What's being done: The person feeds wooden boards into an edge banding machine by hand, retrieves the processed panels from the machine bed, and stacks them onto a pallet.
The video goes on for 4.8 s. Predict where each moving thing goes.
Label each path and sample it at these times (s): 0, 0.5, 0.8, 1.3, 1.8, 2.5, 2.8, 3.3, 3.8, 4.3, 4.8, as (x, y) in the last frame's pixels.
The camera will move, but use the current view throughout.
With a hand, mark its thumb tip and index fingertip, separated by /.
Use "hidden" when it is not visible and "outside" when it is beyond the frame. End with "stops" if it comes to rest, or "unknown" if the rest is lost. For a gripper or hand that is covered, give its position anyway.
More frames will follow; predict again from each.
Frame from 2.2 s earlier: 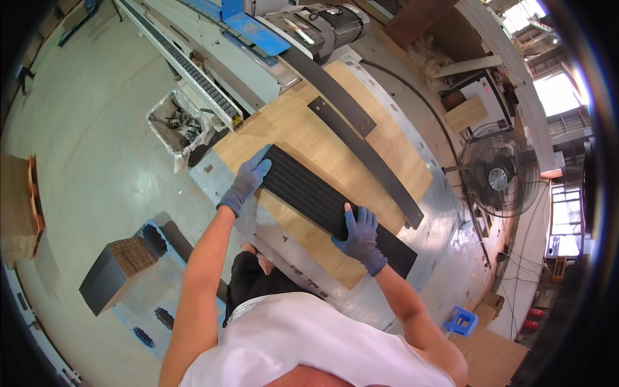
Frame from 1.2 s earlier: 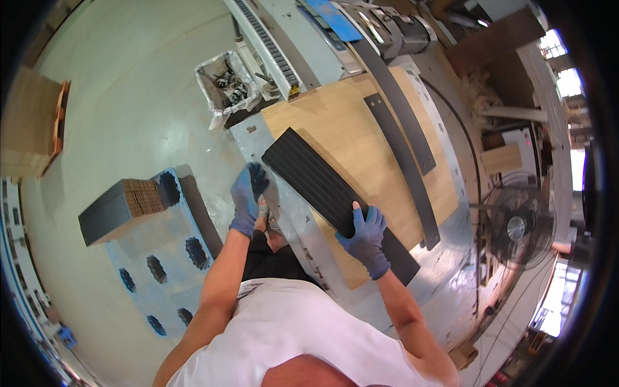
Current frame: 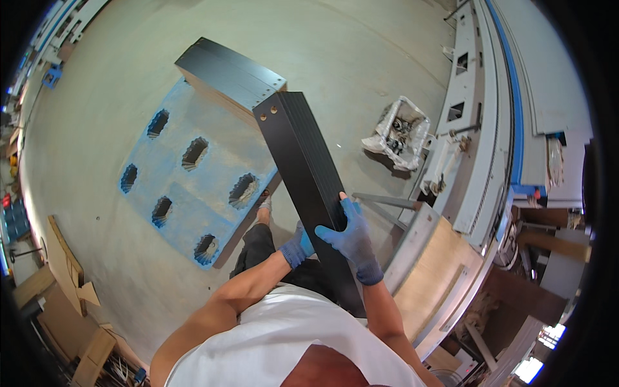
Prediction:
bundle of long black boards: (311, 189) (218, 158) (212, 141) (203, 130) (208, 120) (210, 120) (212, 120) (209, 108) (215, 115) (222, 115) (226, 113)
left hand: (315, 205)/(335, 198) (214, 175)/(230, 164) (201, 158)/(216, 151) (200, 137)/(207, 137) (205, 130)/(210, 130) (211, 122)/(211, 125) (209, 120)/(214, 123) (218, 118)/(219, 123) (215, 120)/(214, 126) (220, 114)/(218, 121) (219, 113)/(221, 120)
right hand: (319, 229)/(343, 194) (228, 175)/(240, 149) (209, 149)/(218, 133) (203, 133)/(216, 127) (208, 124)/(215, 120) (215, 121)/(219, 119) (217, 121)/(222, 119) (218, 119)/(223, 111) (268, 147)/(273, 151) (276, 151)/(277, 157) (271, 138)/(272, 141)

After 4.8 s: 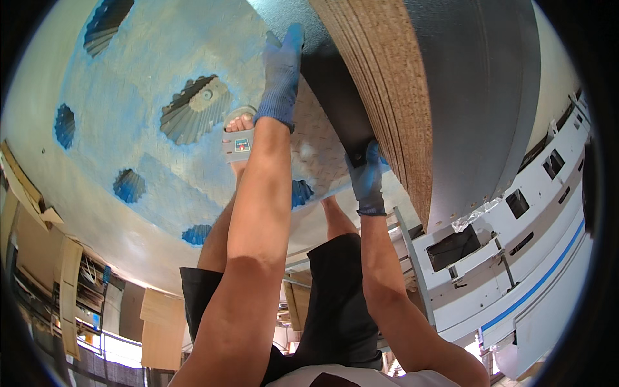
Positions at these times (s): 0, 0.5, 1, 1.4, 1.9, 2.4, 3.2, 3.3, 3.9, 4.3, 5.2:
bundle of long black boards: (324, 60) (312, 65) (310, 51) (293, 53) (310, 50) stops
left hand: (295, 27)/(284, 34) (294, 27)/(280, 29) (289, 27)/(272, 28) (277, 58)/(275, 58) (317, 195)/(319, 190) (294, 303)/(287, 267) (208, 259)/(210, 251) (212, 260)/(212, 246) (269, 277)/(261, 252) (264, 284)/(258, 273) (315, 271)/(315, 266)
right hand: (374, 146)/(364, 133) (371, 143)/(362, 132) (366, 142)/(359, 130) (368, 157)/(364, 150) (374, 220)/(373, 210) (402, 252)/(399, 248) (360, 317)/(358, 312) (362, 326)/(361, 321) (354, 340)/(359, 341) (348, 337)/(352, 338) (346, 335)/(350, 335)

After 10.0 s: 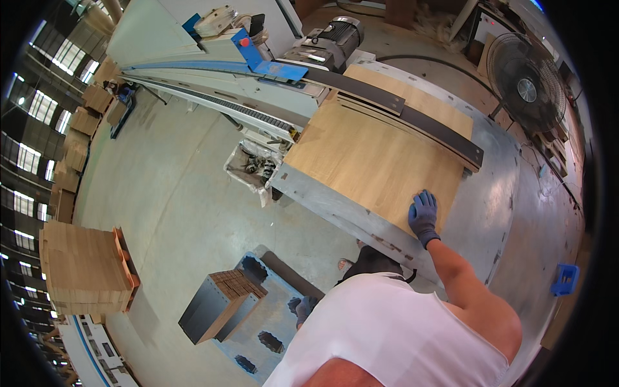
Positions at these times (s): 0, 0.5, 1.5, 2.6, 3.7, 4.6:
left hand: (312, 301)/(313, 302) (313, 300)/(314, 301) (307, 290)/(309, 291) (303, 288)/(305, 290) (300, 289)/(305, 291) (306, 288)/(308, 290)
right hand: (414, 206)/(414, 196) (414, 206)/(415, 196) (409, 206)/(410, 197) (411, 207)/(412, 198) (401, 144)/(405, 133) (457, 150)/(457, 129)

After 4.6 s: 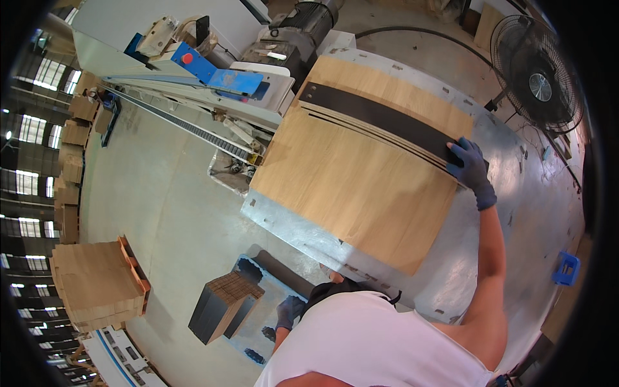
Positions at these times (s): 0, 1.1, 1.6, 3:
bundle of long black boards: (390, 123) (386, 178) (372, 248) (377, 214)
left hand: (293, 299)/(294, 301) (289, 292)/(295, 289) (267, 264)/(279, 263) (277, 169)/(291, 164)
right hand: (451, 169)/(452, 145) (368, 184)/(366, 166) (349, 262)/(344, 240) (365, 232)/(366, 199)

